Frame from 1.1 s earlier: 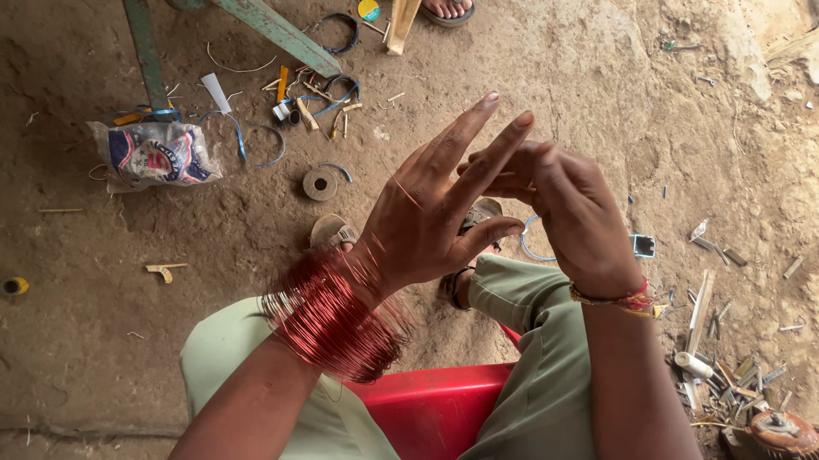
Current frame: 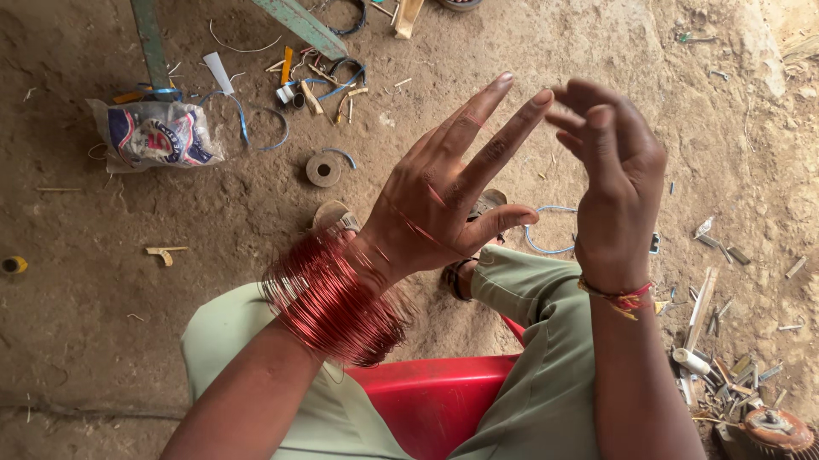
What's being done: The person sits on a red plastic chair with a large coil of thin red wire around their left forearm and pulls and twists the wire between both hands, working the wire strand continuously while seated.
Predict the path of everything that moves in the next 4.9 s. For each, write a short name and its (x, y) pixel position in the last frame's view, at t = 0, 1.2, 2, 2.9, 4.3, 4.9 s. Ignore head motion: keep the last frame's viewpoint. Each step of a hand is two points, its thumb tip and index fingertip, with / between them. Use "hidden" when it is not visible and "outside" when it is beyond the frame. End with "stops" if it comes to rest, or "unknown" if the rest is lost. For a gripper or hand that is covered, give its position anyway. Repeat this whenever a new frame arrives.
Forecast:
left hand: (544, 224)/(532, 107) (545, 229)/(530, 107) (542, 219)/(527, 102) (527, 182)/(520, 99) (506, 161)/(525, 94) (523, 182)/(534, 97)
right hand: (606, 111)/(572, 87) (618, 138)/(560, 94) (581, 138)/(567, 94) (545, 145)/(539, 101) (538, 143)/(542, 97) (592, 113)/(583, 80)

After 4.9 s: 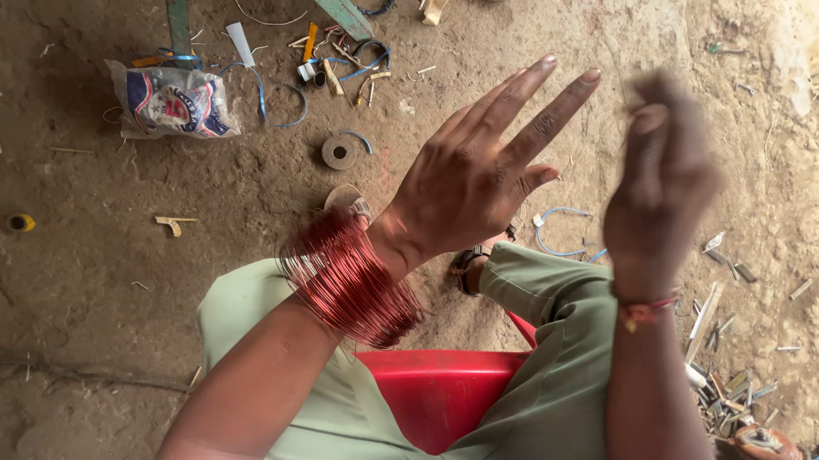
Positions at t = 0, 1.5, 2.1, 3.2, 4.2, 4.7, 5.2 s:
coil of thin red wire: (349, 279) (349, 279) (348, 278) (383, 272) (377, 289) (372, 291) (406, 242)
left hand: (552, 178)/(579, 90) (559, 177)/(572, 80) (560, 167)/(570, 80) (547, 111)/(615, 45) (542, 151)/(558, 83) (577, 280)/(592, 145) (592, 78)/outside
right hand: (635, 111)/(626, 77) (583, 133)/(598, 93) (564, 148)/(576, 99) (717, 106)/(626, 55) (575, 133)/(541, 110) (681, 72)/(543, 82) (675, 82)/(641, 97)

